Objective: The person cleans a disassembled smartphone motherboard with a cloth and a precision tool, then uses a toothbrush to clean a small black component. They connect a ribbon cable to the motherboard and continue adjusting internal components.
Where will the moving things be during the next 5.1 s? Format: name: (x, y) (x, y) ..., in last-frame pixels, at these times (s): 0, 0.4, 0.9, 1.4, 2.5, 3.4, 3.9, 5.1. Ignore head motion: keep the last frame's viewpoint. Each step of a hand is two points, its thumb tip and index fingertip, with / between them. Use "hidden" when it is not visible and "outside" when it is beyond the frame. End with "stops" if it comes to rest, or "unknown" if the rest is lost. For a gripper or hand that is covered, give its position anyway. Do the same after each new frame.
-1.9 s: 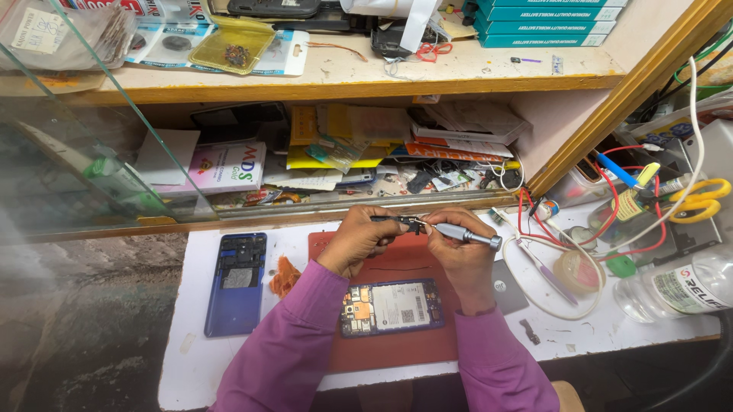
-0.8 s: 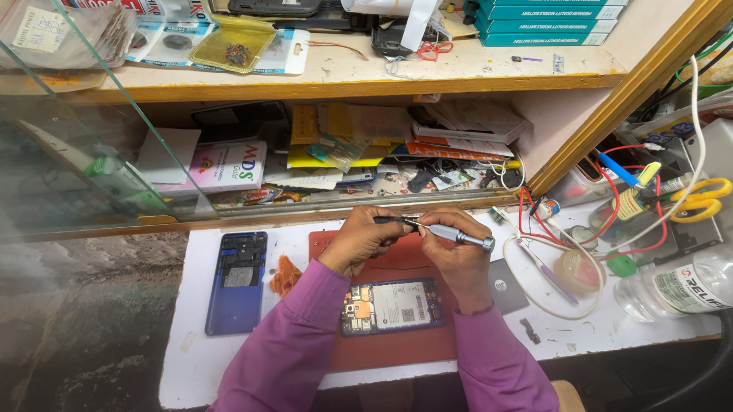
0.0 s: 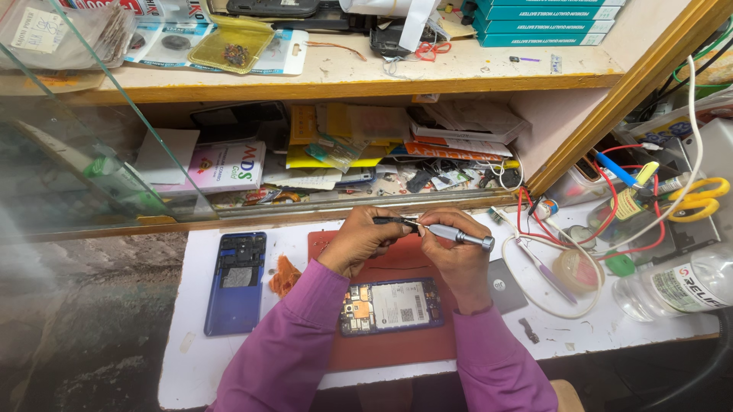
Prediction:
small black phone component: (397, 222) (398, 225) (406, 212) (408, 202) (407, 210) (439, 344) (464, 274) (480, 242)
silver precision screwdriver: (454, 233) (457, 232) (502, 233) (554, 267) (529, 264) (522, 274) stops
left hand: (406, 230)/(407, 230) (390, 209)/(405, 219) (396, 203)/(408, 205) (395, 200)/(403, 195) (395, 207)/(401, 210) (434, 344)/(450, 347) (432, 340)/(442, 347) (309, 286)/(305, 267)
right hand: (423, 230)/(425, 219) (426, 228)/(428, 218) (478, 219)/(472, 220) (537, 270)/(558, 265) (532, 272)/(536, 265) (435, 372)/(447, 333) (458, 299)/(469, 265) (423, 274)/(425, 269)

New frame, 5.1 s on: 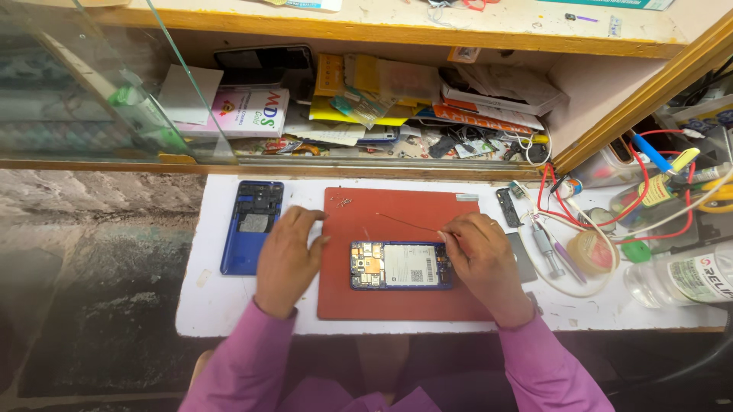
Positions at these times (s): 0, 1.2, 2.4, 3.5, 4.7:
thin black cable: (410, 225) (417, 244) (422, 235) (406, 244) (411, 247)
left hand: (327, 235)/(323, 215) (382, 233)/(385, 246) (349, 261)/(342, 241) (389, 246)/(389, 253) (393, 246)/(394, 251)
right hand: (445, 234)/(448, 229) (447, 254)/(451, 251) (420, 238)/(421, 232) (415, 250)/(418, 249) (419, 255)/(417, 252)

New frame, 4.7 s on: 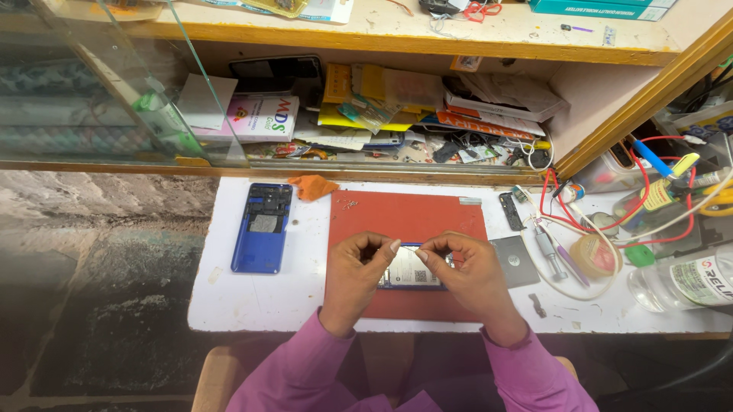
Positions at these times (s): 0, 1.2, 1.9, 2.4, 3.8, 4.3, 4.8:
left hand: (398, 245)/(398, 250) (375, 297)/(353, 233) (381, 290)/(371, 222) (380, 244)/(383, 230) (385, 240)/(387, 232) stops
right hand: (422, 255)/(421, 253) (418, 250)/(417, 241) stops

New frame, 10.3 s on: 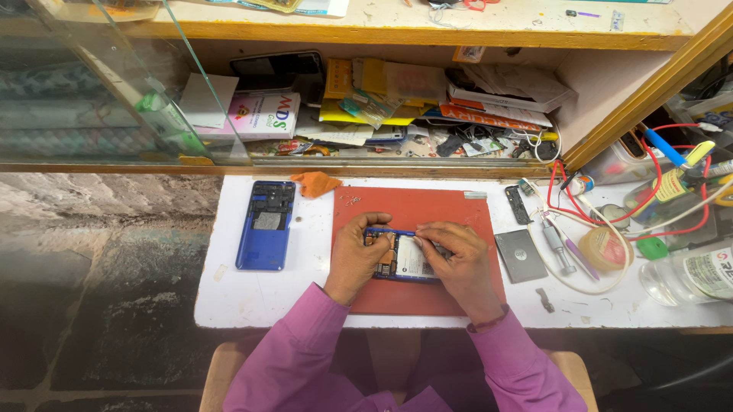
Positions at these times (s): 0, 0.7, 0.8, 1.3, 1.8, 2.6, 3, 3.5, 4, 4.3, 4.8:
thin black cable: (412, 237) (413, 237) (413, 237) (414, 237) (470, 226) (438, 236) (445, 236) (446, 234) (456, 221) (447, 233) (447, 239)
left hand: (390, 235)/(389, 219) (388, 235)/(381, 217) (388, 236)/(381, 216) (387, 239)/(383, 214) (392, 243)/(393, 223) (433, 243)/(432, 234) (426, 236)/(424, 231) (418, 232)/(417, 228) (416, 227)/(415, 225) (419, 233)/(418, 228) (444, 246)/(438, 236)
right hand: (419, 240)/(419, 232) (418, 241)/(417, 233) (419, 241)/(418, 233) (422, 238)/(421, 231) (470, 231)/(471, 225) (442, 242)/(441, 234) (464, 244)/(463, 234) (474, 243)/(472, 235) (482, 238)/(483, 231) (475, 241)/(477, 231) (455, 240)/(456, 223)

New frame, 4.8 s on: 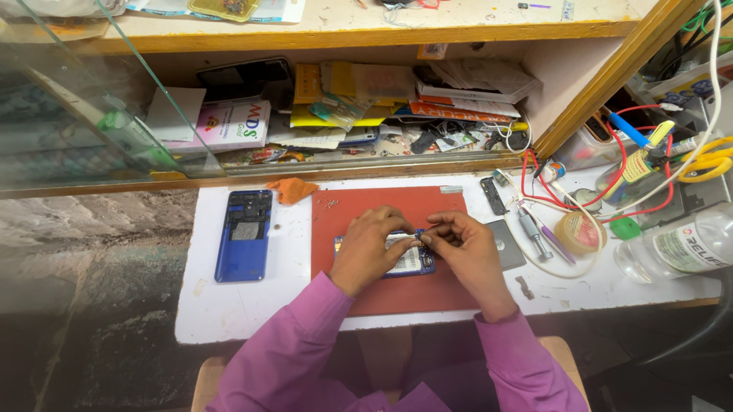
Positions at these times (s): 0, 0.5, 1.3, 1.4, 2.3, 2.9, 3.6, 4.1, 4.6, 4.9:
left hand: (415, 243)/(410, 233) (405, 235)/(398, 234) (400, 228)/(395, 224) (402, 227)/(397, 225) (407, 231)/(402, 229) (403, 233)/(399, 233) (406, 235)/(400, 237) stops
right hand: (428, 236)/(429, 219) (436, 240)/(441, 226) (420, 249)/(425, 221) (421, 249)/(425, 218) (431, 235)/(430, 224) stops

